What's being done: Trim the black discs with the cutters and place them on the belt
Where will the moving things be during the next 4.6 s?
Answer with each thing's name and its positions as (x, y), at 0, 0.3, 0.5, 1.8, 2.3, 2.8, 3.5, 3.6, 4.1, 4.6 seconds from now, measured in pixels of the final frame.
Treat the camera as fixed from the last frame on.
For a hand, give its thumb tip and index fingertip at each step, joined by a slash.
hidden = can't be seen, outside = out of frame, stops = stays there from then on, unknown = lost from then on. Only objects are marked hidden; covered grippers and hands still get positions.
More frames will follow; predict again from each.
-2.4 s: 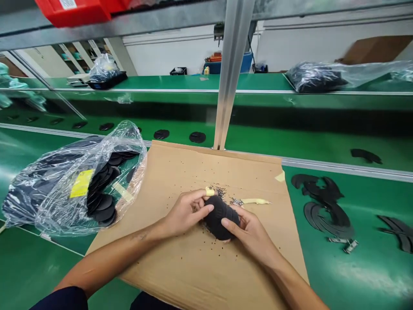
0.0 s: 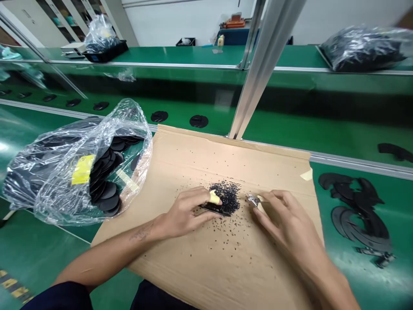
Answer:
yellow-handled cutters: (258, 203) (241, 221) (241, 223) (243, 220) (247, 210) (250, 236) (251, 245) (252, 243) (245, 253) (245, 231)
black oval disc: (212, 208) (215, 212) (217, 216) (213, 211) (216, 207) (216, 223) (222, 228) (220, 224) (224, 224) (226, 230)
left hand: (221, 213)/(221, 205) (221, 217)/(225, 210) (221, 220)/(227, 212) (221, 217)/(223, 209) (215, 208)/(221, 202) (231, 236)/(227, 221) (229, 236)/(235, 225) (229, 238)/(235, 222) (217, 217)/(228, 213) (220, 223)/(231, 217)
right hand: (256, 207)/(254, 195) (244, 226)/(236, 207) (241, 229)/(235, 210) (243, 221)/(240, 211) (246, 215)/(243, 201) (234, 228)/(235, 229) (242, 232)/(235, 233) (242, 232)/(236, 233) (244, 238)/(231, 235) (246, 221)/(236, 214)

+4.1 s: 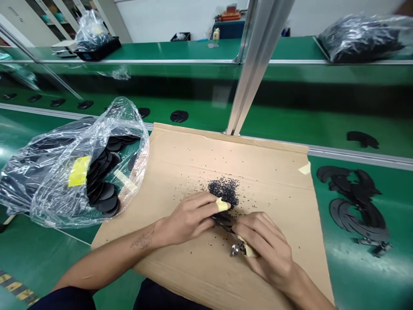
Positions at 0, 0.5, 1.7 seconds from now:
yellow-handled cutters: (244, 249) (245, 227) (257, 213)
black oval disc: (223, 220) (225, 226) (215, 198)
left hand: (216, 214)/(227, 209) (219, 220)/(229, 213) (217, 201)/(217, 200)
right hand: (243, 234)/(230, 232) (246, 216)/(235, 210) (250, 209)/(243, 197)

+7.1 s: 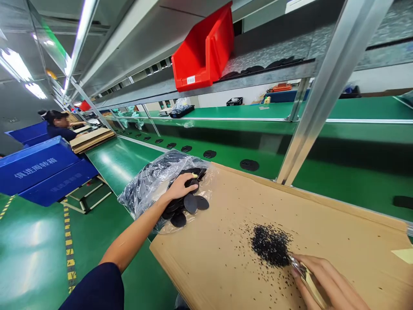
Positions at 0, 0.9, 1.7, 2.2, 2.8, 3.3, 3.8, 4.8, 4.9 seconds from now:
yellow-handled cutters: hidden (309, 280) (345, 281) (370, 291) (412, 298) (373, 282) (390, 289) outside outside
pile of black trimmings: (270, 245) (270, 245) (268, 246) (267, 252) (262, 246) (274, 253) (280, 253) (271, 258) (271, 258)
left hand: (196, 184)/(197, 178) (197, 217)/(201, 203) outside/(287, 286) outside/(322, 297) (312, 301)/(321, 284) (281, 248)/(273, 218) (300, 295)/(290, 242) outside outside/(344, 285)

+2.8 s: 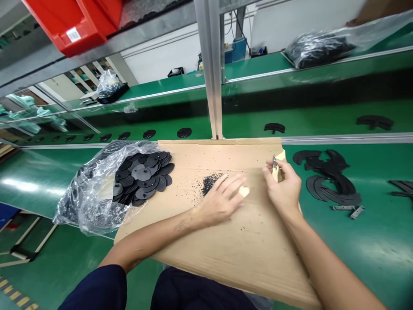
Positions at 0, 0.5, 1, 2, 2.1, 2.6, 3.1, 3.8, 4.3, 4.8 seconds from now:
yellow-handled cutters: (276, 169) (263, 170) (268, 170) (295, 169) (307, 167) (334, 166) (306, 169) (268, 178) (264, 173) (264, 173)
curved black plastic piece: (274, 127) (274, 127) (274, 127) (274, 127) (274, 127) (274, 127) (274, 127) (270, 130) (286, 148) (268, 162)
pile of black trimmings: (210, 184) (220, 185) (222, 183) (216, 189) stops
left hand: (239, 200)/(243, 188) (221, 179)/(216, 162) (234, 201)/(227, 172) (267, 219)/(266, 193) (257, 203)/(256, 182) (264, 192)/(274, 178) (277, 199)/(276, 180) (266, 134)/(260, 131) (264, 145)/(268, 148) (177, 157)/(174, 160)
right hand: (264, 166)/(265, 162) (254, 167)/(256, 162) (259, 167)/(262, 161) (281, 162)/(284, 159) (290, 159)/(293, 157) (316, 155)/(319, 155) (295, 163)/(296, 157) (262, 180)/(265, 176) (274, 168)/(282, 147) unknown

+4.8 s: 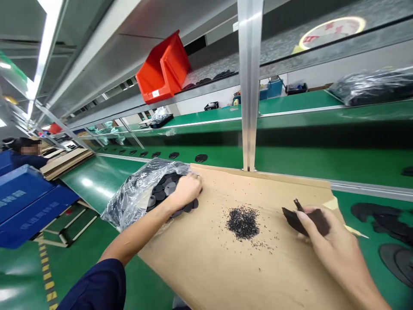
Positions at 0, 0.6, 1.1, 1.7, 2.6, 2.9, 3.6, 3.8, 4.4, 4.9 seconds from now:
black oval disc: hidden (189, 183) (244, 230) (249, 238) (246, 241) (246, 242) (238, 244) (242, 245) (237, 261) (236, 244)
curved black plastic piece: (302, 213) (275, 232) (261, 243) (253, 241) (251, 237) (251, 238) (241, 237) (243, 238) (220, 248) hidden
left hand: (205, 185)/(201, 187) (192, 183)/(192, 186) (243, 226)/(240, 227) (240, 227)/(240, 230) (245, 237)/(244, 236) (244, 236)/(247, 234) (241, 244)/(247, 234) (240, 242)/(248, 235) (242, 252)/(246, 255) (248, 249)/(252, 238)

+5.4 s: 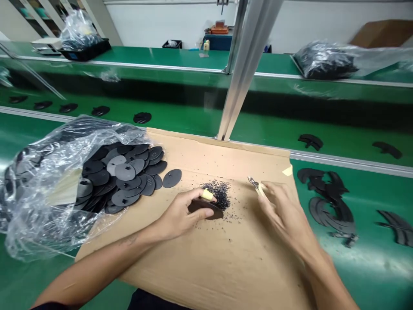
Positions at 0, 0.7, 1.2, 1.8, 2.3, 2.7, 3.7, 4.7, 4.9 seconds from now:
yellow-handled cutters: (259, 189) (230, 217) (231, 211) (225, 231) (237, 218) (233, 219) (255, 196) (258, 203) (261, 204)
black oval disc: (205, 208) (201, 213) (202, 213) (211, 204) (214, 215) (214, 221) (200, 171) hidden hidden
curved black plastic piece: (310, 141) (310, 141) (310, 141) (310, 141) (310, 141) (310, 141) (310, 141) (310, 141) (341, 148)
left hand: (214, 209)/(216, 202) (214, 221)/(217, 209) (216, 215)/(217, 209) (211, 199)/(207, 188) (208, 212)/(220, 203) (209, 216)/(222, 207) (192, 158)/(200, 162) (292, 153)/(284, 156) (294, 143)/(297, 143)
right hand: (259, 196)/(257, 183) (229, 224)/(224, 206) (231, 213)/(231, 200) (225, 231)/(220, 217) (236, 222)/(234, 206) (231, 226)/(230, 204) (249, 198)/(249, 191) (259, 202)/(256, 201) (261, 202)/(257, 204)

